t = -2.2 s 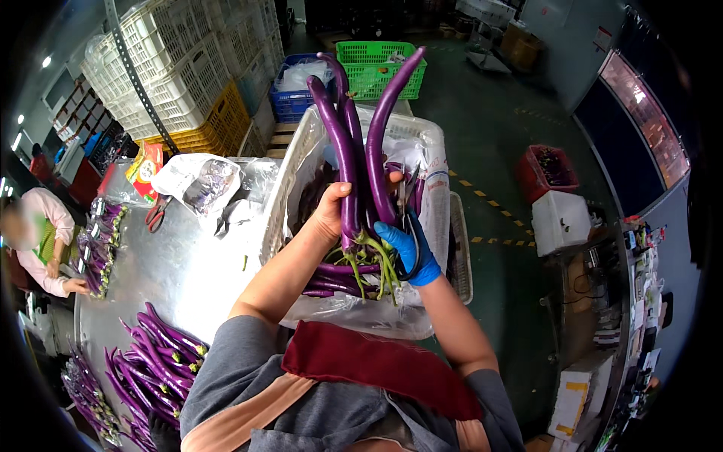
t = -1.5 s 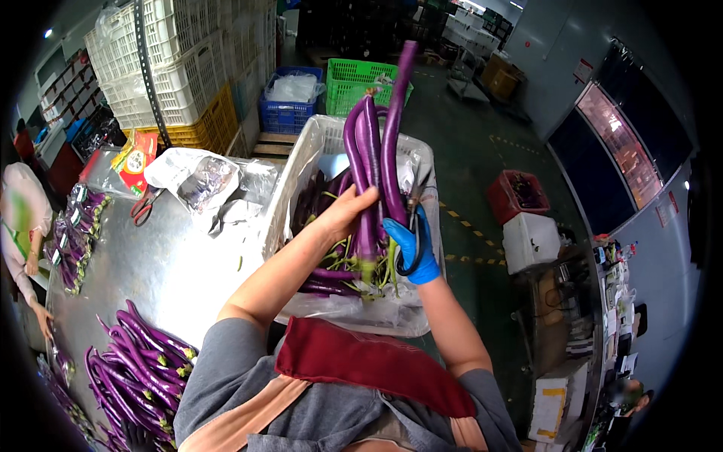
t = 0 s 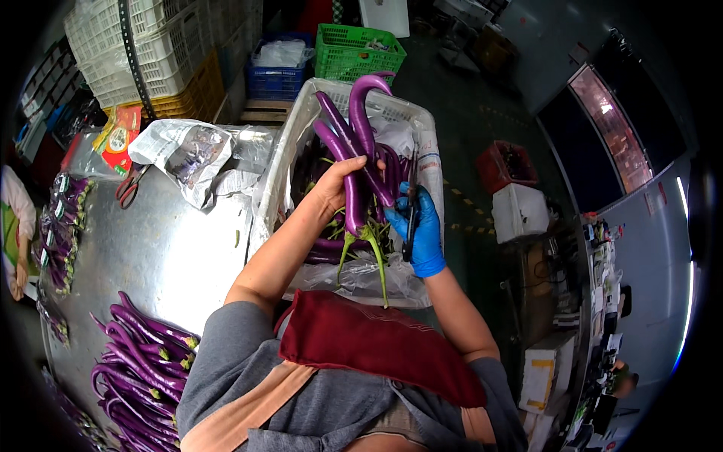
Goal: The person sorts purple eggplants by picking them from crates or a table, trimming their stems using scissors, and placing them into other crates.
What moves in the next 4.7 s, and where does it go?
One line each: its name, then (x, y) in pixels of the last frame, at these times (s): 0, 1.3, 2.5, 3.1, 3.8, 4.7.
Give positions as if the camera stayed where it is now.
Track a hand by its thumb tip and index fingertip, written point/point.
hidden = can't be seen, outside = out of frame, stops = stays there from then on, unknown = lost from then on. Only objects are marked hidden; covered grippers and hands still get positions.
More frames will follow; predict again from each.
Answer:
black scissors: (411, 206) (505, 244) (437, 217) (416, 216) (421, 222) (425, 218)
bunch of purple eggplants: (354, 158) (341, 163) (380, 121) (371, 114) (384, 110) (124, 275)
long purple eggplant: (359, 153) (498, 176) hidden hidden hidden hidden
left hand: (365, 157)/(381, 160) (348, 151)/(360, 155) (400, 122)/(397, 122) (392, 122)/(383, 117) (404, 122)/(391, 111) (139, 264)/(131, 265)
right hand: (392, 209)/(403, 185) (487, 240)/(501, 225) (430, 229)/(428, 215) (413, 223)/(414, 214) (409, 228)/(410, 217) (413, 205)/(410, 202)

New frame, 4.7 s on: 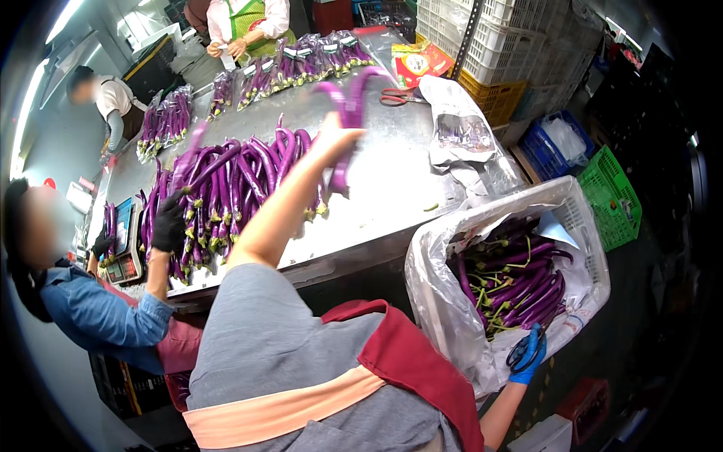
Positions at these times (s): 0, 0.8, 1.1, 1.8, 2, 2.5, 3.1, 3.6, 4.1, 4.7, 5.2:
black scissors: (528, 348) (530, 367) (524, 362) (520, 357) (524, 360) (523, 361) (521, 360) (522, 360) (525, 358) (511, 311) (574, 303)
bunch of purple eggplants: hidden hidden hidden hidden hidden hidden hidden (525, 286) (524, 295) (527, 290) (569, 270)
newspaper liner sheet: hidden hidden hidden (515, 204) (523, 224) (508, 208) (516, 237) stops
left hand: (363, 135)/(356, 129) (502, 253)/(507, 245) (497, 240)/(506, 220) (499, 245)/(511, 222) (493, 275)/(519, 253) (503, 220)/(496, 217) (486, 268)/(489, 257) (498, 293)/(516, 265) (492, 309)/(509, 278) (501, 297)/(505, 279) (558, 264)/(559, 272)
right hand: (534, 331)/(534, 327) (534, 358)/(541, 350) (530, 360)/(532, 345) (527, 356)/(525, 340) (528, 360)/(528, 344) (532, 359)/(525, 341) (529, 357)/(523, 341) (530, 358)/(526, 342) (532, 357)/(527, 340) (512, 303)/(522, 306) (571, 284)/(582, 280)

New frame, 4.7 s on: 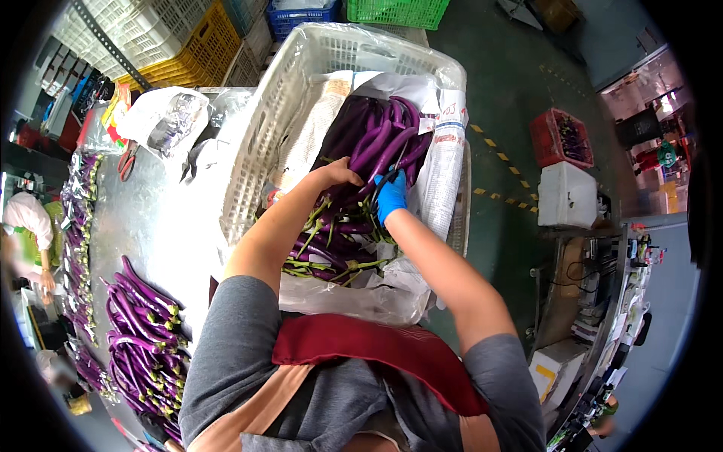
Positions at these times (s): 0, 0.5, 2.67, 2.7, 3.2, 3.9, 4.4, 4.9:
black scissors: (384, 183) (414, 135) (425, 83) (427, 84) (443, 100) (426, 227) (409, 219) (396, 223)
bunch of purple eggplants: (378, 149) (366, 115) (436, 141) (438, 144) (447, 166) (232, 115) (265, 113) (318, 110)
left hand: (361, 183)/(352, 161) (341, 130)/(363, 127) (393, 181)/(373, 106) (395, 181)/(376, 108) (409, 203)/(411, 131) (193, 109)/(248, 93) (234, 104)/(285, 95) (310, 93)/(335, 94)
right hand: (376, 178)/(390, 166) (385, 125)/(400, 103) (406, 131)/(412, 113) (407, 131)/(411, 116) (465, 137)/(447, 122) (402, 233)/(396, 203) (399, 230)/(403, 211) (400, 242)/(388, 208)

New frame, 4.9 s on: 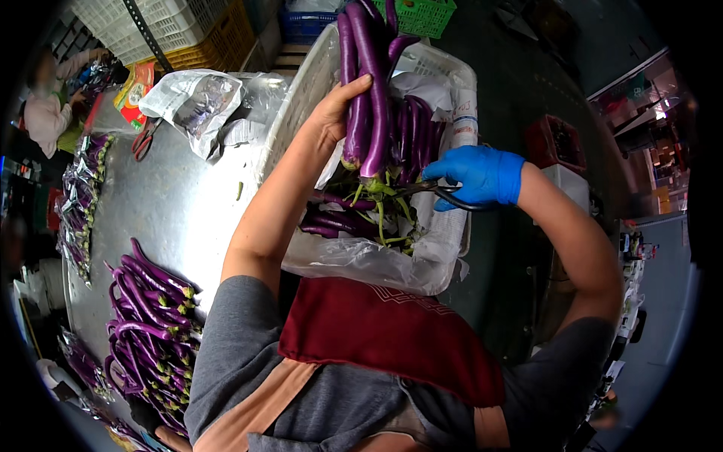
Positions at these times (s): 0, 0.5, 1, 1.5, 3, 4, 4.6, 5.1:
black scissors: (435, 190) (441, 188) (428, 192) (434, 168) (429, 190) (440, 166) (466, 202) (455, 214)
bunch of purple eggplants: (367, 93) (351, 88) (363, 90) (348, 85) (352, 74) (137, 326) hidden hidden
newspaper liner sheet: (310, 129) (310, 129) (310, 129) (310, 129) (310, 129) (310, 129) (336, 107) (342, 105)
left hand: (365, 76)/(380, 82) (350, 70)/(362, 76) (357, 68)/(367, 74) (342, 60)/(350, 66) (351, 54)/(345, 49) (129, 322)/(114, 329) (327, 126)/(319, 118) (355, 148)/(339, 122)
right hand: (440, 204)/(426, 178) (442, 198)/(437, 183) (429, 198)/(426, 185) (442, 175)/(436, 155) (423, 193)/(426, 183) (429, 165)/(424, 156) (471, 194)/(456, 184) (439, 214)/(445, 199)

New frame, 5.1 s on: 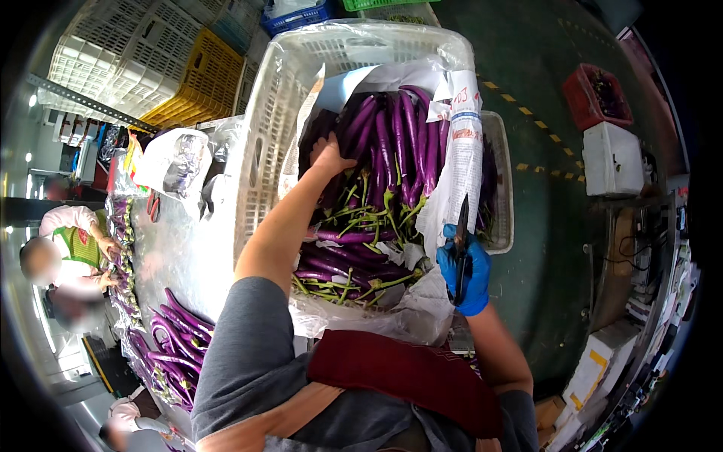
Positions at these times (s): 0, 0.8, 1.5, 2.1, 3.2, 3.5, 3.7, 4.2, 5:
black scissors: (460, 251) (452, 255) (426, 234) (436, 230) (376, 231) (414, 233) (430, 226) (418, 176) (430, 273)
bunch of purple eggplants: (345, 141) (354, 151) (276, 126) (274, 156) (249, 185) (254, 177) (353, 168) (403, 235) (245, 177)
left hand: (352, 164)/(330, 138) (364, 148)/(352, 139) (268, 138)/(305, 111) (289, 184)/(294, 147) (231, 198)/(267, 166) (265, 228)/(294, 174) (332, 234)/(321, 178) (364, 244)/(383, 220) (224, 176)/(262, 139)
right hand: (438, 253)/(445, 232) (428, 261)/(440, 237) (429, 214)/(411, 202) (405, 231)/(430, 199) (351, 241)/(357, 201) (385, 238)/(403, 197) (410, 211)/(415, 181) (416, 195)/(410, 165) (419, 276)/(409, 264)

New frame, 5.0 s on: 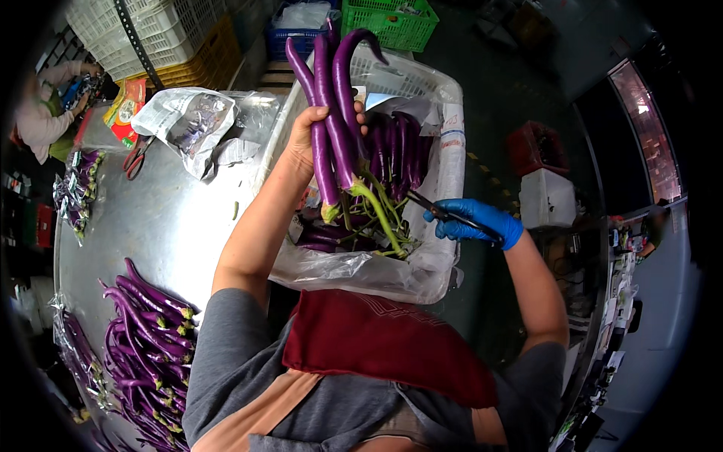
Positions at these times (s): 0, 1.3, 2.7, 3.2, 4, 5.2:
black scissors: (447, 216) (431, 211) (435, 212) (431, 209) (452, 193) (445, 207)
bunch of purple eggplants: (334, 119) (341, 118) (351, 106) (309, 91) (127, 351) hidden
left hand: (324, 109)/(355, 98) (342, 99)/(358, 99) (356, 89)/(361, 93) (332, 99)/(321, 83) (116, 335)/(100, 341) (333, 203)/(324, 198)
right hand: (442, 216)/(428, 215) (411, 210)/(420, 191) (419, 216)/(415, 195) (421, 211)/(420, 199) (442, 193)/(440, 182) (442, 203)/(440, 191)

